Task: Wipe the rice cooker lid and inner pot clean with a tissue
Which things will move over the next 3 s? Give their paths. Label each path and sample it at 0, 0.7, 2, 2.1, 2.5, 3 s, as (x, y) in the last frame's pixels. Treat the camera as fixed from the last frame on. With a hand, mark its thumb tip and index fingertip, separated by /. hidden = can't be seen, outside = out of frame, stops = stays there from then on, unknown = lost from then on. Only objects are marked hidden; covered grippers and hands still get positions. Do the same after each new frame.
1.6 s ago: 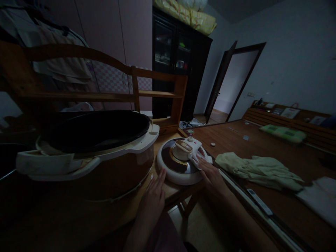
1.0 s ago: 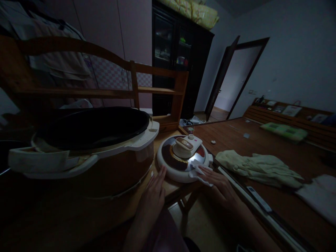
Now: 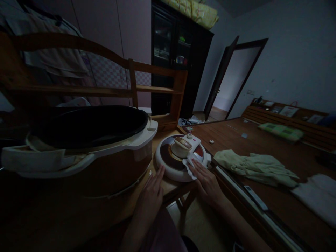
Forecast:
white tissue: (191, 167) (205, 159) (204, 168) (209, 161) (201, 158) (187, 174)
right hand: (195, 179)/(188, 165) (212, 172)/(202, 161) (208, 180)/(202, 167) (213, 173)/(208, 160) (200, 168)/(195, 157) (191, 189)/(185, 172)

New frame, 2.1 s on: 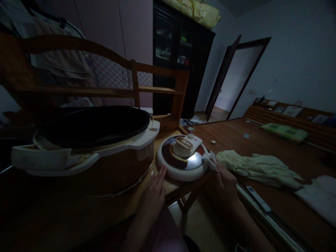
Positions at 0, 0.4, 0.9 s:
white tissue: (211, 161) (203, 158) (189, 174)
right hand: (215, 173)/(210, 161) (202, 168)/(196, 157) (193, 190)/(187, 172)

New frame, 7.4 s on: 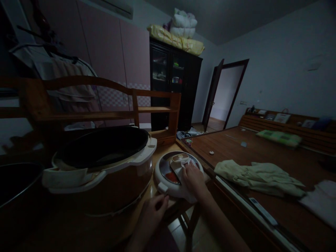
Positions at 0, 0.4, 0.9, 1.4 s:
white tissue: (185, 164) (183, 170) (184, 184) (197, 192)
left hand: (168, 195)/(165, 207) (161, 194)/(157, 205) stops
right hand: (185, 168)/(183, 168) (176, 179)/(177, 167) (189, 200)/(182, 184) (203, 206)/(198, 190)

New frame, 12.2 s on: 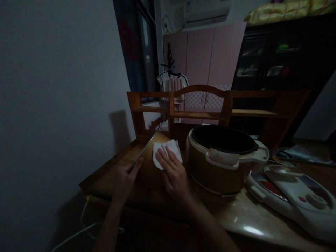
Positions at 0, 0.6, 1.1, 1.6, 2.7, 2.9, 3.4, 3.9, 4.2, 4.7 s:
white tissue: (166, 153) (167, 165) (167, 166) (166, 166) (168, 165) (168, 165) (169, 165) (170, 163) (172, 163) (176, 166)
left hand: (142, 160)/(135, 176) (143, 169)/(136, 183) (141, 169)/(133, 183) (139, 167)/(127, 182) (141, 166)/(130, 181) (141, 165)/(129, 180) (141, 166)/(130, 181) (141, 165)/(130, 180) stops
right hand: (165, 171)/(158, 153) (166, 181)/(164, 160) (163, 181)/(165, 158) (176, 182)/(172, 165) (177, 175)/(170, 159) (177, 174)/(171, 159) (166, 182)/(168, 160) (176, 173)/(174, 158) (174, 171)/(177, 156) (180, 177)/(176, 162)

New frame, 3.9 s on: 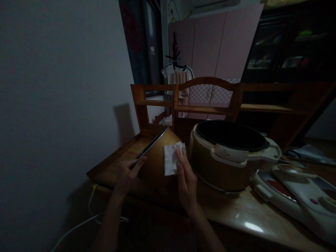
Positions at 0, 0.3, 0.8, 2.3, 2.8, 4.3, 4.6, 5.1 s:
white tissue: (174, 158) (175, 157) (179, 161) (164, 164) (167, 170) (189, 151) (187, 142) (177, 145)
gold inner pot: (159, 157) (159, 157) (160, 158) (161, 154) (163, 154) (154, 167) (151, 165) (148, 161)
left hand: (144, 159)/(134, 173) (145, 159)/(133, 173) (146, 159)/(135, 172) (145, 153)/(135, 165) (147, 152)/(140, 162) (142, 159)/(138, 162) (139, 164)/(134, 170) (147, 168)/(137, 178)
right hand: (179, 168)/(178, 153) (177, 166)/(181, 151) (183, 172)/(180, 157) (166, 176)/(155, 168) (171, 184)/(158, 176) (194, 157)/(191, 146) (191, 147)/(190, 138) (180, 149)/(177, 139)

